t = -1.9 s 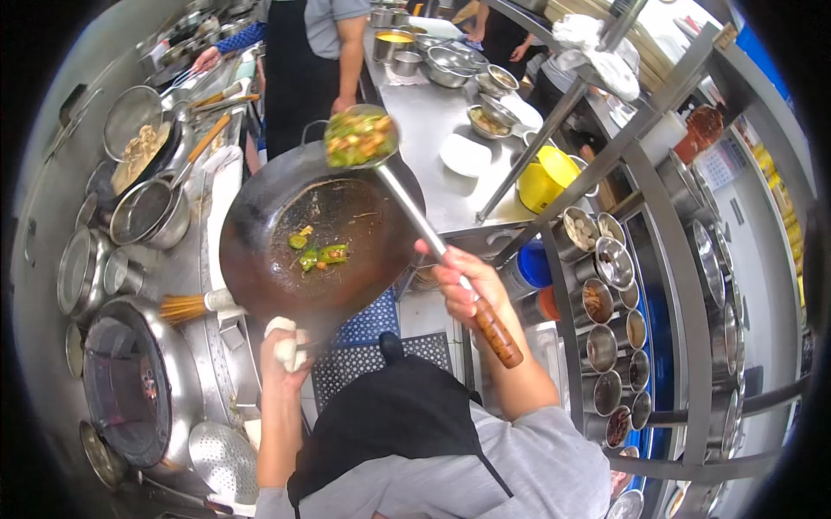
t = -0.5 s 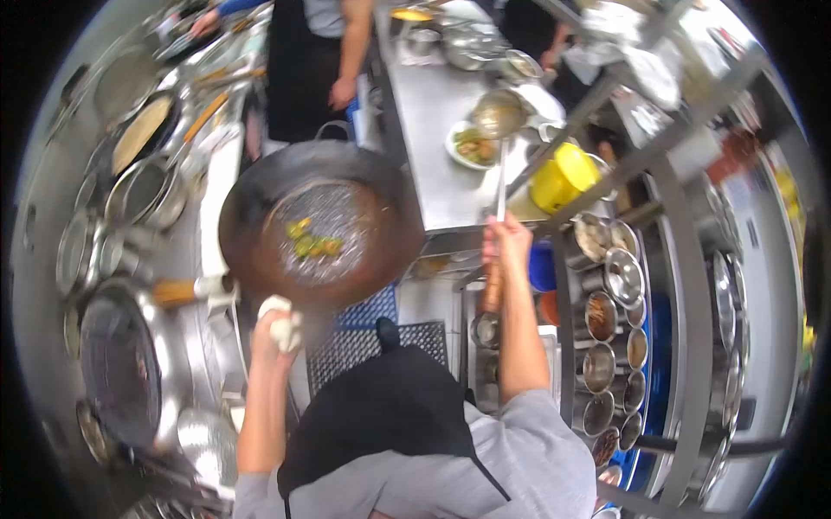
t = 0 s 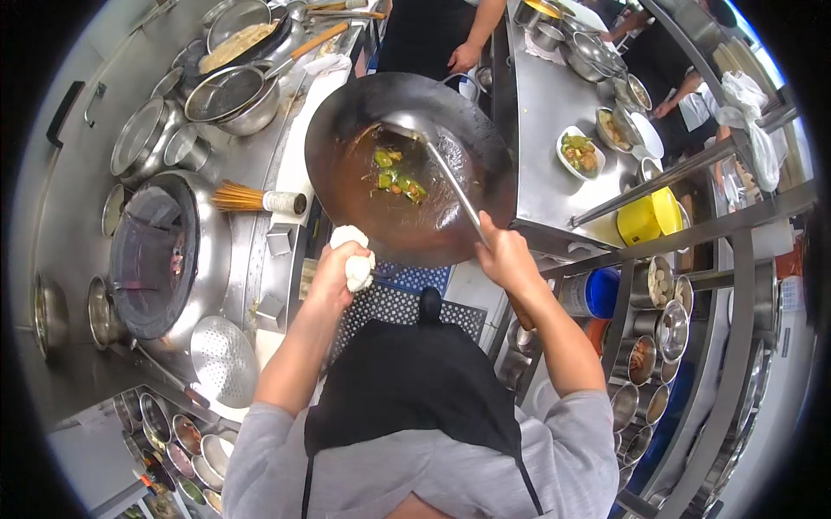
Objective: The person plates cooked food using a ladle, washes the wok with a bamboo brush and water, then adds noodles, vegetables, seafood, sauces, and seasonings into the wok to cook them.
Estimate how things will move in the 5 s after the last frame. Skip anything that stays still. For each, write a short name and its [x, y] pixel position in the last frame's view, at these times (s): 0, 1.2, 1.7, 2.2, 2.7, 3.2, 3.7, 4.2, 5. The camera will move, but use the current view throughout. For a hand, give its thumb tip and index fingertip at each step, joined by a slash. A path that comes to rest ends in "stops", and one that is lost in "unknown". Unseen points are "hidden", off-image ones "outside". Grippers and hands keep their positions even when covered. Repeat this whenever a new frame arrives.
large black wok: [410, 169] [398, 175] [409, 178] [401, 180] [400, 166] [405, 196] [283, 172] [156, 256] [161, 259]
steel ladle with wooden handle: [461, 201] [491, 243] [414, 249] [516, 236] [443, 261] [436, 273] [602, 209] [600, 207] [174, 172]
white cloth: [353, 258] [344, 267] [359, 247] [334, 266] [372, 235] [329, 266] [212, 311] [162, 353] [182, 312]
left hand: [362, 249]/[361, 241] [353, 256]/[352, 251] [366, 238]/[366, 234] [342, 254]/[344, 250] [382, 224]/[381, 221] [336, 254]/[338, 252] [208, 291]/[215, 292] [150, 337]/[157, 338] [168, 308]/[172, 300]
right hand: [482, 246]/[484, 214] [500, 287]/[493, 272] [438, 290]/[425, 278] [526, 275]/[519, 254] [456, 292]/[447, 281] [481, 309]/[459, 303] [591, 241]/[588, 235] [591, 233]/[597, 225] [244, 238]/[237, 207]

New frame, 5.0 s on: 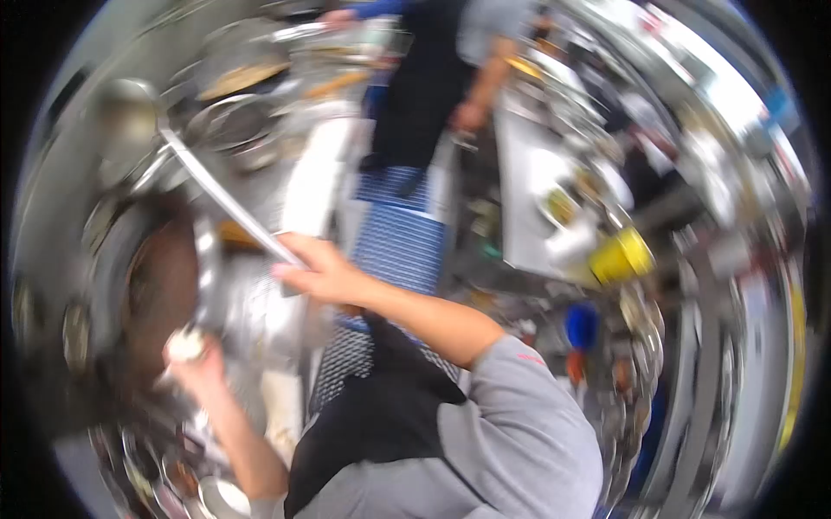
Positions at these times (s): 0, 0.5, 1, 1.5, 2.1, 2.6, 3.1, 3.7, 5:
steel ladle with wooden handle: [218, 192] [129, 180] [103, 198] [112, 171] [134, 134] [173, 232] [134, 158] [121, 153] [124, 155]
white cloth: [186, 345] [183, 310] [294, 375] [323, 343] [345, 318] [314, 432] [303, 471] [295, 482] [288, 479]
left hand: [170, 340]/[176, 332] [175, 303]/[174, 304] [300, 363]/[289, 360] [344, 255]/[347, 257] [355, 317]/[355, 313] [324, 432]/[303, 431] [318, 472]/[299, 478] [306, 484]/[289, 487] [284, 468]/[275, 473]
right hand: [292, 273]/[282, 241] [158, 197]/[152, 193] [105, 215]/[107, 211] [132, 170]/[133, 164] [143, 124]/[143, 128] [186, 206]/[185, 226] [155, 169]/[155, 162] [130, 136]/[130, 144] [125, 147]/[128, 148]

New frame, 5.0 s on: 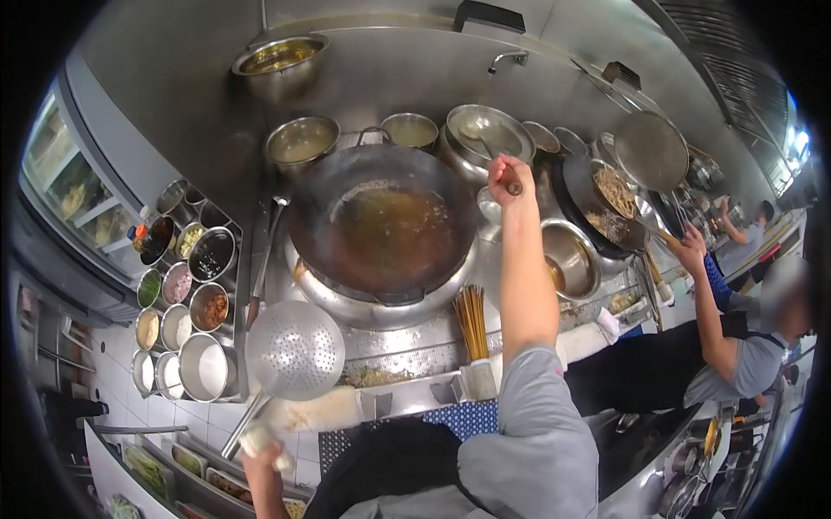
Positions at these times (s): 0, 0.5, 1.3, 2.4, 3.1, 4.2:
steel ladle with wooden handle: [493, 156] [425, 269] [354, 305] [321, 289] [316, 286] [340, 291]
white cloth: [264, 446] [370, 292] [323, 313] [302, 292] [297, 298] [318, 310]
bamboo wok brush: [474, 340] [474, 340] [429, 250] [391, 231] [379, 215] [405, 233]
left hand: [275, 446]/[262, 429] [350, 265]/[394, 280] [313, 291]/[342, 309] [290, 270]/[315, 281] [285, 279]/[307, 290] [308, 290]/[329, 300]
right hand: [501, 153]/[502, 158] [433, 267]/[432, 275] [458, 307]/[461, 272] [414, 264]/[409, 246] [395, 249]/[395, 237] [430, 251]/[427, 236]

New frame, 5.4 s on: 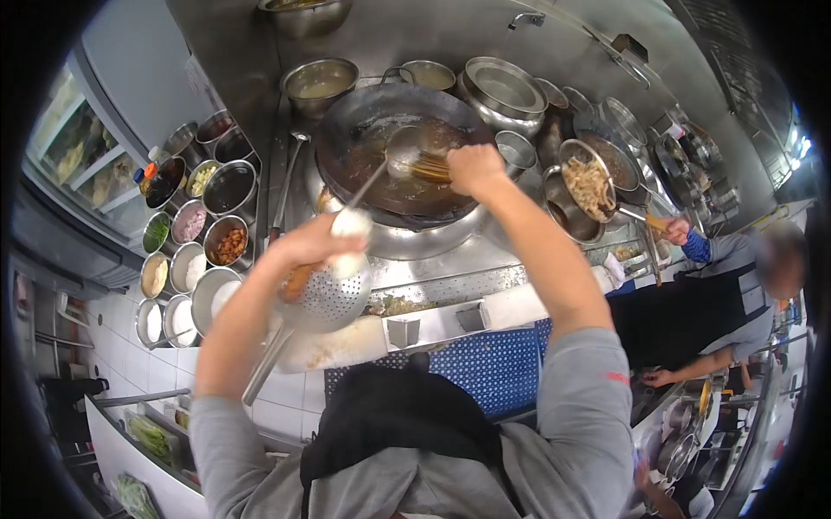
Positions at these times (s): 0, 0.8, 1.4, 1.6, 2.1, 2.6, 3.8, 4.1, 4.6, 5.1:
steel ladle with wooden handle: [360, 195] [319, 181] [374, 186] [453, 241] [517, 273] [503, 267] stops
white cloth: [348, 241] [283, 264] [354, 288] [435, 307] [521, 320] [422, 325] [308, 342] [302, 343] [401, 265] [465, 230]
bamboo wok brush: [438, 169] [470, 126] [457, 193] [511, 281] [572, 360] [419, 194] [359, 144] [375, 140] [441, 170] [433, 121]
left hand: [356, 230]/[352, 222] [294, 271]/[286, 247] [351, 290]/[353, 261] [445, 318]/[446, 289] [536, 328]/[521, 305] [441, 332]/[436, 309] [312, 344]/[322, 325] [308, 343]/[307, 321] [404, 274]/[392, 243] [452, 238]/[453, 221]
right hand: [460, 179]/[460, 168] [490, 165]/[493, 144] [485, 220]/[471, 209] [524, 317]/[512, 303] [562, 411]/[560, 386] [446, 202]/[441, 181] [373, 161]/[378, 148] [390, 159]/[391, 148] [460, 183]/[459, 174] [456, 144]/[454, 135]

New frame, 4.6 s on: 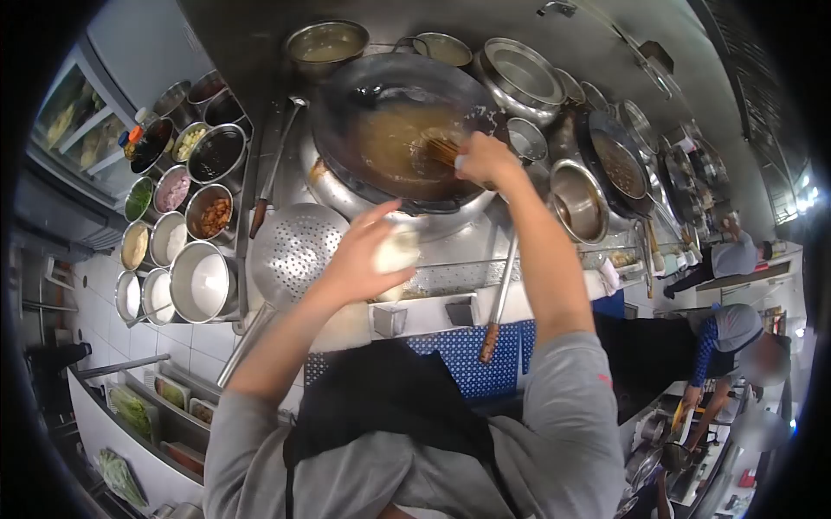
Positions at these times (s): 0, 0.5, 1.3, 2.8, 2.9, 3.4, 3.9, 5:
white cloth: [395, 258] [467, 224] [373, 283] [293, 310] [292, 314] [287, 325] [293, 308] [355, 267]
bamboo wok brush: [448, 154] [446, 99] [380, 137] [449, 138] [437, 101] [388, 95] [465, 113] [395, 109]
left hand: [397, 268]/[387, 233] [452, 231]/[456, 212] [396, 289]/[386, 261] [310, 313]/[304, 288] [310, 314]/[305, 290] [300, 325]/[296, 299] [307, 310]/[304, 287] [356, 247]/[364, 246]
right hand: [468, 172]/[468, 161] [467, 128]/[466, 117] [398, 148]/[400, 135] [467, 151]/[464, 141] [451, 120]/[451, 114] [395, 120]/[405, 111] [480, 131]/[481, 125] [410, 131]/[412, 122]

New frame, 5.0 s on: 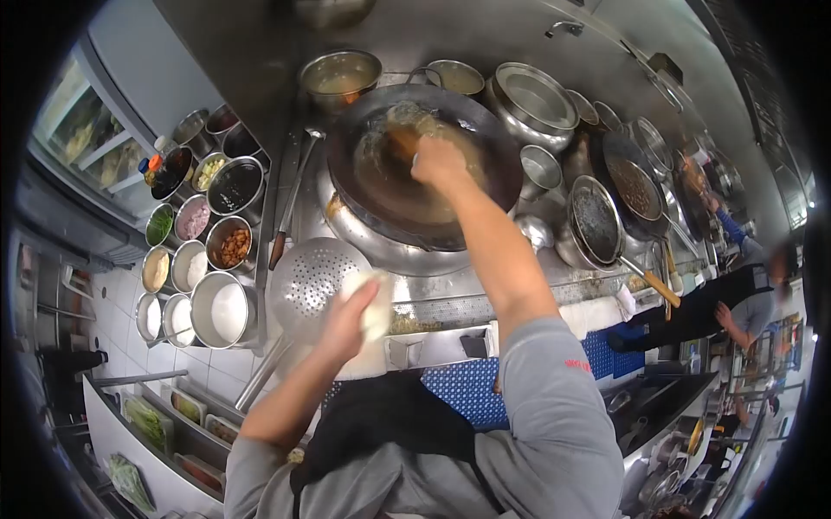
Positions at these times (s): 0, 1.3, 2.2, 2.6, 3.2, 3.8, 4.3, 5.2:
large black wok: [423, 167] [433, 168] [448, 142] [389, 152] [430, 168] stops
white cloth: [370, 304] [365, 212] [351, 297] [328, 264] [416, 243] [425, 245] [449, 254] [450, 254]
bamboo wok brush: [408, 145] [463, 233] [489, 296] [562, 321] [550, 304] [435, 110] [425, 144] [479, 127]
left hand: [370, 286]/[378, 283] [384, 197]/[378, 205] [374, 298]/[355, 275] [343, 249]/[339, 250] [421, 230]/[418, 227] [431, 236]/[426, 234] [455, 270]/[445, 241] [456, 269]/[446, 243]
right hand: [423, 167]/[425, 157] [469, 267]/[476, 241] [460, 355]/[468, 326] [526, 367]/[549, 337] [541, 347]/[554, 326] [437, 137]/[448, 124] [440, 163]/[449, 147] [487, 156]/[496, 146]

